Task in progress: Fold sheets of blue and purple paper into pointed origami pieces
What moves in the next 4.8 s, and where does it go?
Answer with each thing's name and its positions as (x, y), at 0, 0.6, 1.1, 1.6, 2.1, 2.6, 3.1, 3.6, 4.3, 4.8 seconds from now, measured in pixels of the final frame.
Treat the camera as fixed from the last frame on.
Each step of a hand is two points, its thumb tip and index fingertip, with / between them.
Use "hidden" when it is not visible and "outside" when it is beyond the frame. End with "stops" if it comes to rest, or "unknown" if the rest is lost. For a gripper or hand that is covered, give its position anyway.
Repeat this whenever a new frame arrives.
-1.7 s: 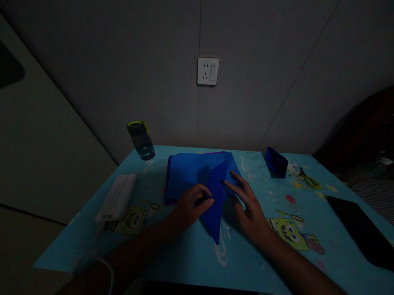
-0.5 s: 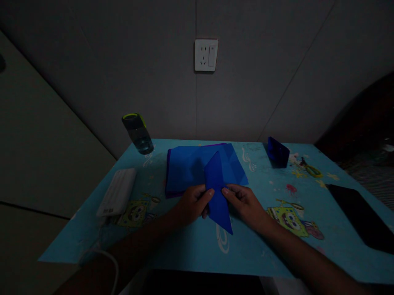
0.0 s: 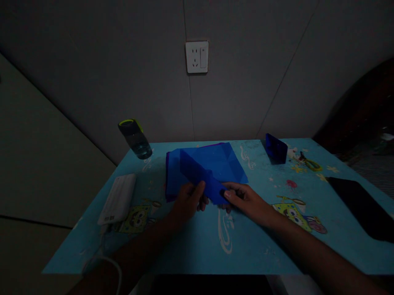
dark blue paper boat: (205, 179) (204, 174) (200, 176) (213, 194) (222, 202) (216, 193) (209, 174) (237, 149) (276, 148) (279, 147)
left hand: (206, 182)/(206, 202) (212, 187)/(210, 191) (205, 184)/(203, 186) (220, 204)/(220, 193) (224, 212)/(224, 197) (218, 197)/(219, 189) (211, 188)/(210, 175) (213, 193)/(215, 184) (215, 199)/(220, 203) (216, 203)/(223, 206)
right hand: (222, 194)/(219, 197) (225, 191)/(226, 193) (229, 197)/(217, 189) (223, 194)/(219, 192) (224, 196)/(226, 202) (226, 187)/(223, 178) (216, 216)/(211, 200) (251, 168)/(246, 163) (283, 164)/(286, 157) (286, 163)/(285, 158)

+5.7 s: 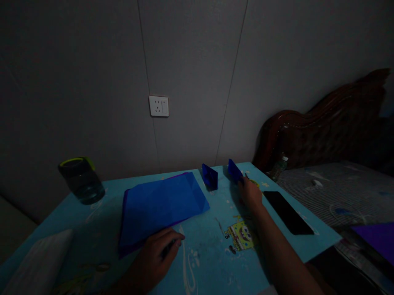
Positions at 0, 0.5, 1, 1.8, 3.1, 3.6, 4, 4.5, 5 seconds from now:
dark blue paper boat: (210, 177) (210, 177) (210, 177) (223, 174) stops
light blue paper sheet: (164, 203) (164, 203) (164, 203) (164, 203) (164, 203) (167, 202) (171, 203) (180, 198) (183, 185)
left hand: (179, 240)/(185, 242) (179, 241)/(186, 243) (180, 242)/(186, 243) (179, 244)/(186, 244) (177, 239)/(184, 237) (153, 212)/(157, 208) (152, 209)/(154, 202) (149, 210)/(146, 196) (150, 205)/(142, 195)
right hand: (240, 182)/(242, 178) (242, 183)/(245, 178) (241, 181)/(245, 175) (232, 180)/(230, 183) (219, 187)/(218, 186) (201, 203)/(204, 199) (207, 198)/(206, 195) (217, 185)/(217, 184) unknown

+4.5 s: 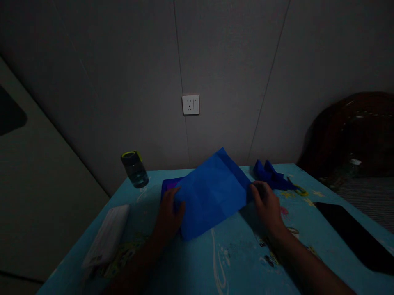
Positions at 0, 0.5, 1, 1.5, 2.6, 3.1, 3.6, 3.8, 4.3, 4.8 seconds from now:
light blue paper sheet: (211, 194) (214, 182) (210, 187) (217, 188) (220, 228) (221, 227) (214, 214) (217, 218) (212, 224) (208, 225)

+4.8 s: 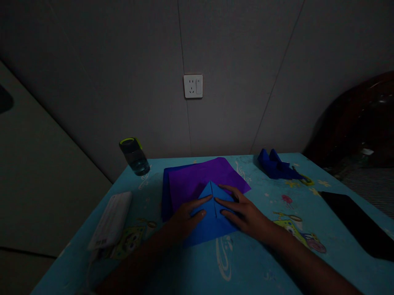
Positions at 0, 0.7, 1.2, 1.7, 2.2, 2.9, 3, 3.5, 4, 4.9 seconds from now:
light blue paper sheet: (213, 214) (210, 214) (211, 213) (212, 211) (215, 199) (214, 200) (215, 199) (211, 195) (212, 195) (215, 189)
left hand: (208, 211)/(212, 195) (206, 210)/(209, 195) (206, 211)/(210, 197) (207, 213)/(211, 200) (204, 219)/(210, 199) (201, 203)/(201, 207) (201, 202)/(200, 206) (195, 193)/(186, 175) (195, 196)/(188, 177) (194, 193)/(194, 189)
right hand: (225, 213)/(214, 198) (224, 243)/(211, 205) (225, 237)/(212, 206) (224, 220)/(213, 206) (228, 208)/(219, 192) (230, 203)/(223, 191) (231, 198)/(228, 184) (239, 185)/(242, 177) (233, 191)/(229, 191) (238, 186)/(232, 190)

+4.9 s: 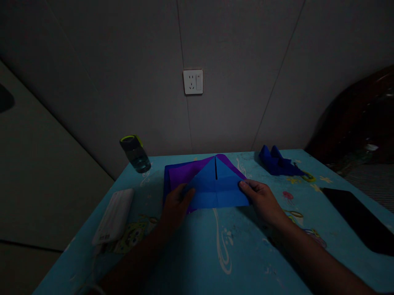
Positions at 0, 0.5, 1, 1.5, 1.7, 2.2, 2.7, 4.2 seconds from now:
light blue paper sheet: (216, 186) (216, 184) (220, 191) (218, 190) (214, 190) (219, 195) (221, 200) (215, 179)
left hand: (194, 189)/(194, 186) (190, 189)/(194, 187) (190, 192)/(193, 180) (188, 189)/(189, 176) (187, 185)/(188, 177) (191, 189)/(189, 177) (190, 190)/(193, 185) unknown
right hand: (239, 182)/(233, 187) (241, 183)/(237, 179) (244, 182)/(243, 184) (243, 183)/(236, 180) (239, 183)/(237, 171) (240, 185)/(242, 183) (243, 190)/(242, 186) (238, 182)/(238, 176)

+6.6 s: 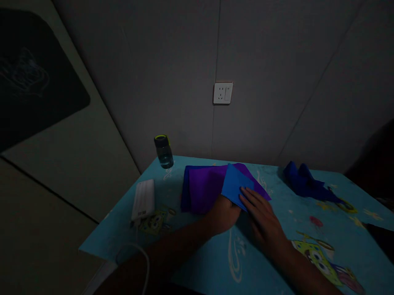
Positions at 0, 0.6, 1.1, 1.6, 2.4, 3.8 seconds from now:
light blue paper sheet: (236, 185) (241, 195) (238, 193) (255, 182) (256, 190) (249, 189)
white power bank: (143, 200) (140, 198) (147, 195) (148, 203) (142, 198) (135, 192)
left hand: (250, 198)/(254, 193) (151, 210)/(154, 195) (149, 206)/(154, 192) (235, 181)/(230, 164) (142, 207)/(144, 191) (214, 198)/(211, 173)
right hand: (249, 213)/(240, 197) (256, 210)/(248, 194) (256, 210)/(247, 194) (268, 204)/(263, 185) (265, 205)/(260, 188) (263, 206)/(254, 189)

